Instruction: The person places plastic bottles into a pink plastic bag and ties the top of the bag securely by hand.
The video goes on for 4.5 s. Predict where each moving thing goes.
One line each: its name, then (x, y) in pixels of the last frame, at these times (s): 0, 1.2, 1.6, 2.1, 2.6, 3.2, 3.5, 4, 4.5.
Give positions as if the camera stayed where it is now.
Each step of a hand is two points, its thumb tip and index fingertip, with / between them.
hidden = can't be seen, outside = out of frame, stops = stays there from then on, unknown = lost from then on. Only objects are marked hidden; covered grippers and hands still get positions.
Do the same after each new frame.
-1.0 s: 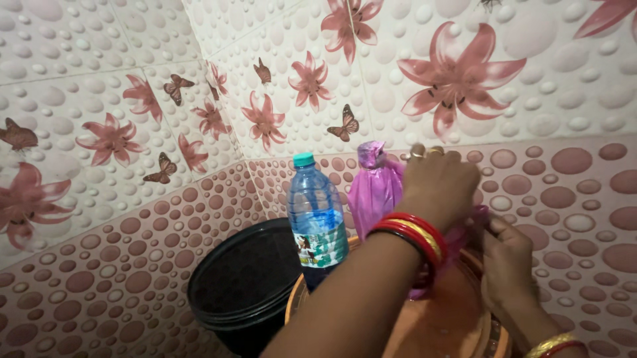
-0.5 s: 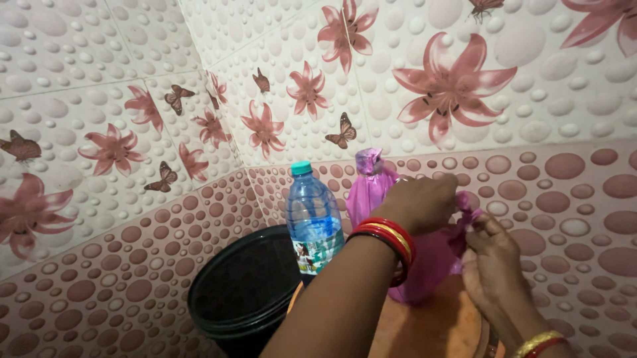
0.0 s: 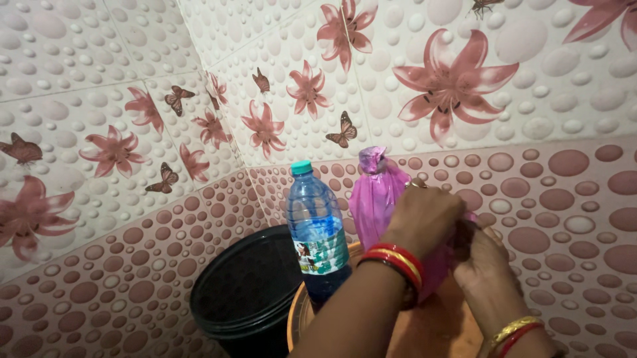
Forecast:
left hand: (454, 219)/(454, 214) (451, 222)/(448, 220) (471, 218)/(452, 197) (469, 199)/(466, 187) (468, 190)/(455, 187) (465, 191)/(454, 185) (461, 201)/(461, 194) (454, 217)/(456, 214) (451, 214)/(451, 213)
right hand: (463, 218)/(465, 209) (463, 219)/(452, 215) (456, 239)/(457, 224) (448, 240)/(451, 222) (442, 241)/(446, 226) (438, 248)/(445, 235) (435, 253)/(441, 240) (430, 260)/(434, 248) (439, 283)/(443, 273)

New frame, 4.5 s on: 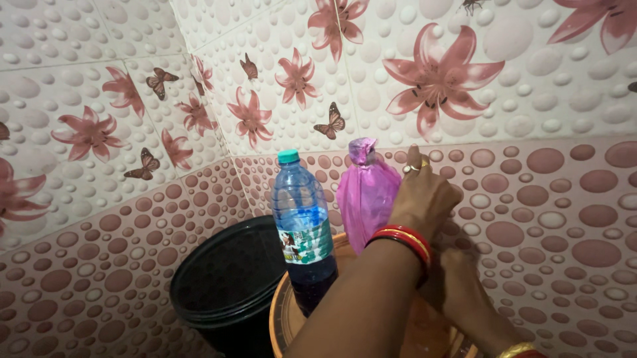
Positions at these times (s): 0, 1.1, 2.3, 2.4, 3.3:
pink plastic bag with bottle inside: (371, 203) (378, 207) outside outside outside
left hand: (437, 207)/(438, 205) (401, 163)/(329, 151) outside outside outside
right hand: (424, 273)/(427, 264) (383, 214)/(392, 177) outside outside outside

